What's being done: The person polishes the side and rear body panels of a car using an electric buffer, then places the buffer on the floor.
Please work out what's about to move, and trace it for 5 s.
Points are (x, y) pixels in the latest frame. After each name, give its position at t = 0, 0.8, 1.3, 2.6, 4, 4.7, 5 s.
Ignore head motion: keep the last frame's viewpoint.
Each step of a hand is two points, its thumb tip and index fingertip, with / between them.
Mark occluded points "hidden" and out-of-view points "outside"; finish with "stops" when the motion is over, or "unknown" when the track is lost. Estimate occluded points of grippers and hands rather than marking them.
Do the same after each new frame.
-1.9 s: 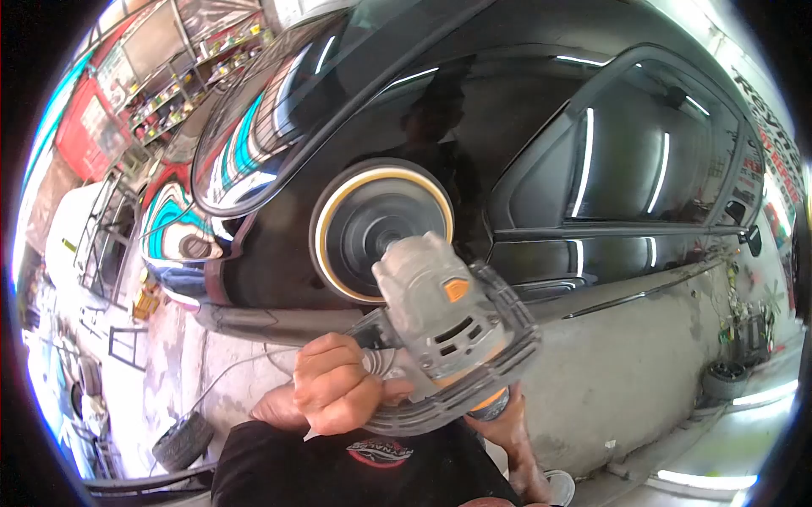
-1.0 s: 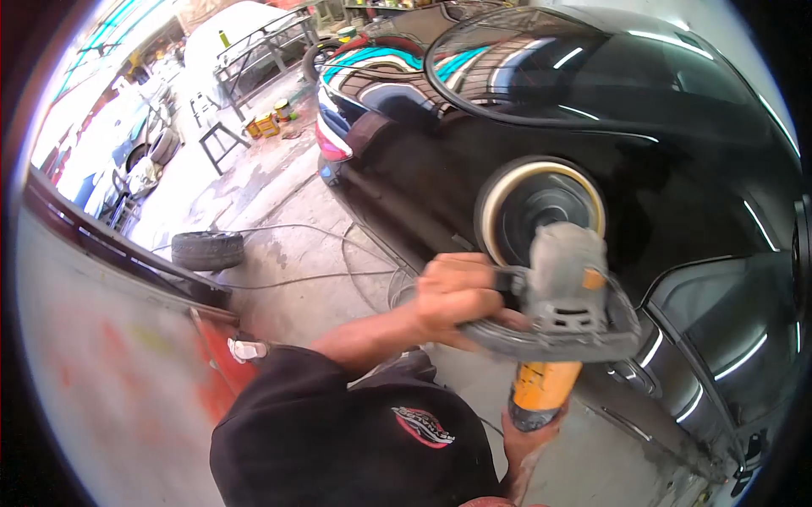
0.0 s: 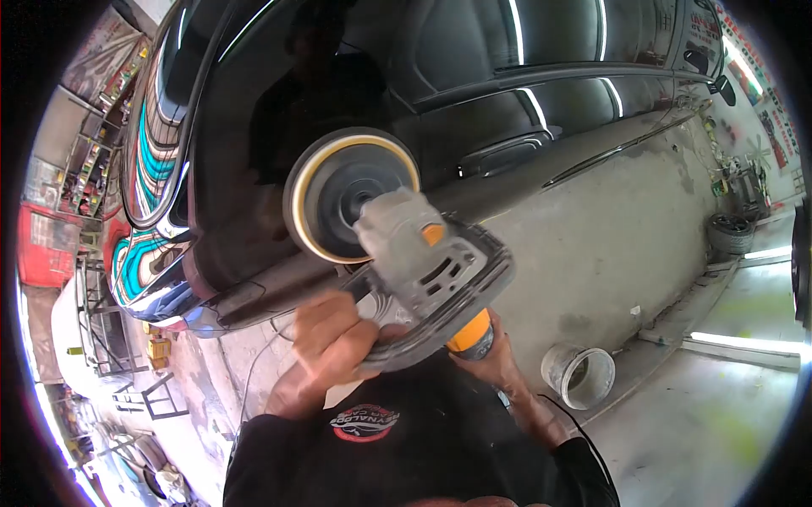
orange and gray electric buffer: (416, 256) (581, 212) (541, 243) (598, 210) (546, 211) (578, 222) (534, 255)
left hand: (407, 327)/(374, 327) (586, 238)/(595, 223) (556, 272)/(552, 272) (597, 221)/(600, 199) (546, 250)/(552, 230) (595, 251)/(606, 242) (556, 291)/(563, 284)
right hand: (448, 354)/(478, 301) (553, 334)/(579, 298) (534, 355)/(557, 309) (597, 342)/(622, 296) (541, 345)/(567, 300) (535, 345)/(555, 313) (512, 368)/(530, 329)

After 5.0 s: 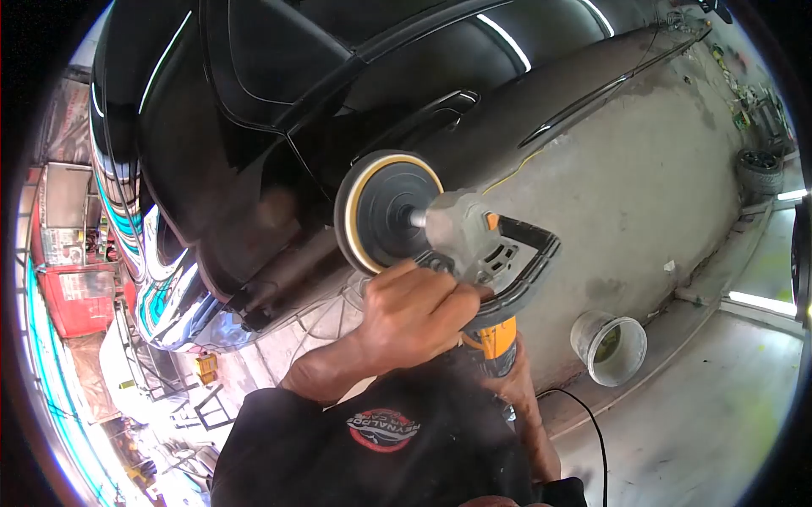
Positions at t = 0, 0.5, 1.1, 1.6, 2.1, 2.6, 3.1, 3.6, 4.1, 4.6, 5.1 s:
orange and gray electric buffer: (467, 247) (543, 177) (544, 175) (421, 270) (472, 247) (507, 220) (522, 201) (548, 185) (546, 183) (540, 176) (537, 168)
left hand: (461, 307)/(457, 303) (558, 224)/(569, 215) (567, 218)/(575, 211) (434, 324)/(414, 330) (458, 300)/(455, 293) (499, 258)/(472, 263) (517, 245)/(486, 245) (539, 222)/(522, 214) (543, 223)/(539, 217) (566, 214)/(567, 208) (556, 217)/(552, 211)
right hand: (472, 375)/(498, 326) (503, 327)/(527, 292) (509, 321)/(530, 285) (460, 364)/(479, 313) (473, 354)/(503, 316) (519, 344)/(551, 297) (526, 329)/(561, 287) (532, 308)/(565, 276) (518, 314)/(551, 280) (521, 322)/(541, 283) (527, 323)/(553, 277)

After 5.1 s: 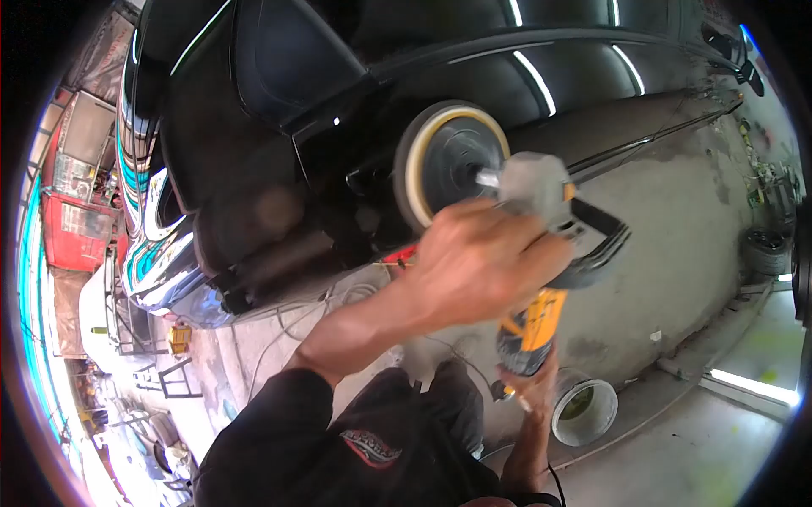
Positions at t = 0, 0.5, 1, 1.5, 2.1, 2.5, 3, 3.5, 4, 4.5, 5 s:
orange and gray electric buffer: (533, 213) (547, 190) (359, 256) (329, 310) (455, 275) (475, 264) (433, 302) (466, 290) (461, 294) (431, 296) (517, 252)
left hand: (538, 264)/(533, 258) (556, 237)/(557, 223) (298, 331)/(265, 341) (289, 364)/(263, 369) (447, 314)/(437, 313) (468, 308)/(472, 304) (433, 327)/(437, 327) (486, 310)/(490, 305) (487, 309)/(493, 305) (448, 330)/(444, 328) (521, 288)/(521, 283)
right hand: (495, 369)/(531, 327) (508, 357)/(545, 319) (387, 391)/(432, 349) (349, 398)/(380, 366) (403, 371)/(445, 347) (416, 365)/(453, 340) (390, 391)/(419, 367) (412, 368)/(428, 351) (406, 367)/(423, 351) (394, 385)/(421, 358) (447, 341)/(479, 321)

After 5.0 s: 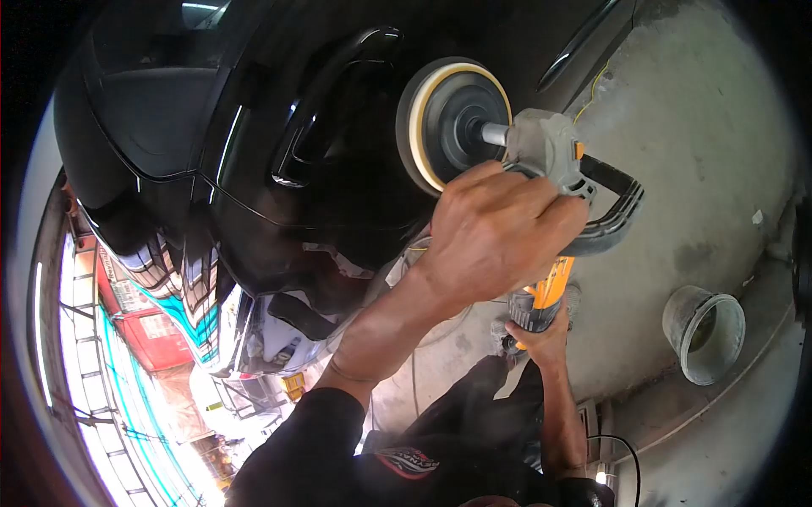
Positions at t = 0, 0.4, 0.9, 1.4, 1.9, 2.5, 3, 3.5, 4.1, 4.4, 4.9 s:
orange and gray electric buffer: (543, 171) (496, 215) (524, 174) (469, 205) (460, 217) (459, 219) (431, 266) (436, 239) (482, 188) (502, 149) (546, 154)
left hand: (554, 226)/(547, 220) (519, 275)/(494, 290) (525, 253)/(490, 242) (409, 306)/(356, 304) (393, 322)/(340, 316) (387, 319)/(336, 323) (375, 372)/(329, 376) (385, 352)/(331, 361) (461, 287)/(414, 303) (520, 236)/(498, 249) (530, 216)/(483, 213)
right hand: (506, 324)/(543, 283) (485, 363)/(517, 315) (530, 337)/(574, 286) (528, 359)/(578, 300) (545, 357)/(589, 297) (529, 361)/(570, 305) (476, 383)/(502, 347) (463, 373)/(486, 337) (486, 356)/(535, 300) (486, 348)/(527, 294) (553, 306)/(591, 261)

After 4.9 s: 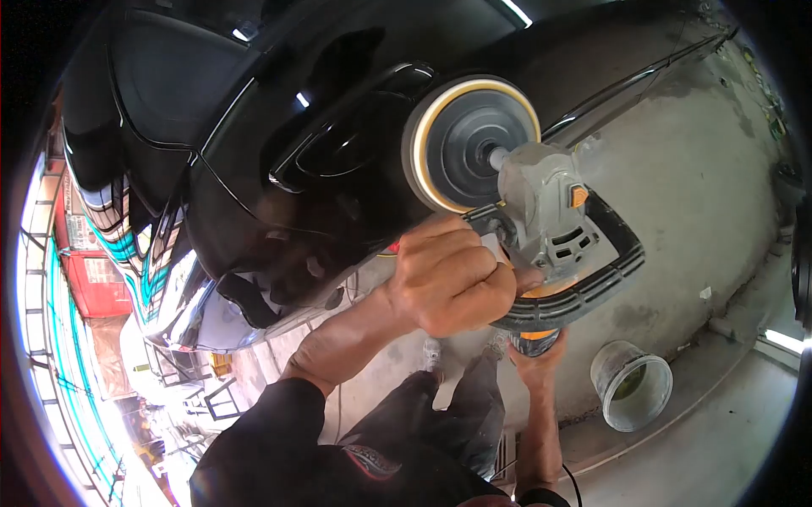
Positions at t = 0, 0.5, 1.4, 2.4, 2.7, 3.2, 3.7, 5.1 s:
orange and gray electric buffer: (539, 215) (545, 204) (535, 101) (148, 339) (76, 260) (119, 325) (146, 349) (135, 382)
left hand: (526, 282)/(494, 275) (537, 279)/(494, 287) (504, 236)/(417, 144) (131, 411)/(122, 404) (63, 361)/(54, 362) (112, 395)/(114, 395) (135, 407)/(137, 409) (132, 392)/(131, 393)
right hand: (505, 342)/(548, 309) (503, 351)/(536, 318) (534, 380)/(599, 313) (264, 431)/(261, 379) (250, 379)/(251, 323) (236, 402)/(205, 351) (252, 423)/(223, 375) (176, 412)/(153, 379)

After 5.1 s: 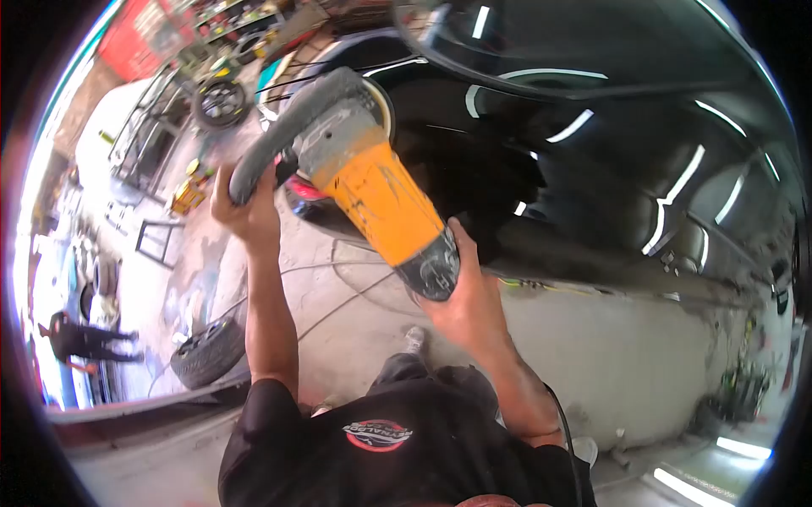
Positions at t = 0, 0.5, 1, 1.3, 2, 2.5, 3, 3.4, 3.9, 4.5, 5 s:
orange and gray electric buffer: (345, 167) (616, 286) (601, 306) (540, 296) (671, 281) (735, 255) (715, 237) (545, 210) (337, 148) (609, 298) (590, 312)
left hand: (260, 161)/(254, 161) (613, 310)/(624, 303) (603, 341)/(609, 333) (555, 338)/(543, 333) (681, 308)/(682, 303) (748, 262)/(756, 257) (726, 248)/(734, 240) (499, 224)/(490, 224) (248, 141)/(246, 141) (614, 311)/(616, 307) (602, 335)/(602, 334)
right hand: (425, 289)/(458, 222) (550, 371)/(586, 354) (536, 382)/(570, 367) (503, 379)/(539, 354) (601, 357)/(632, 341) (656, 326)/(689, 311) (647, 326)/(684, 310) (542, 341)/(587, 299) (408, 276)/(445, 202) (532, 366)/(570, 357) (514, 368)/(548, 358)

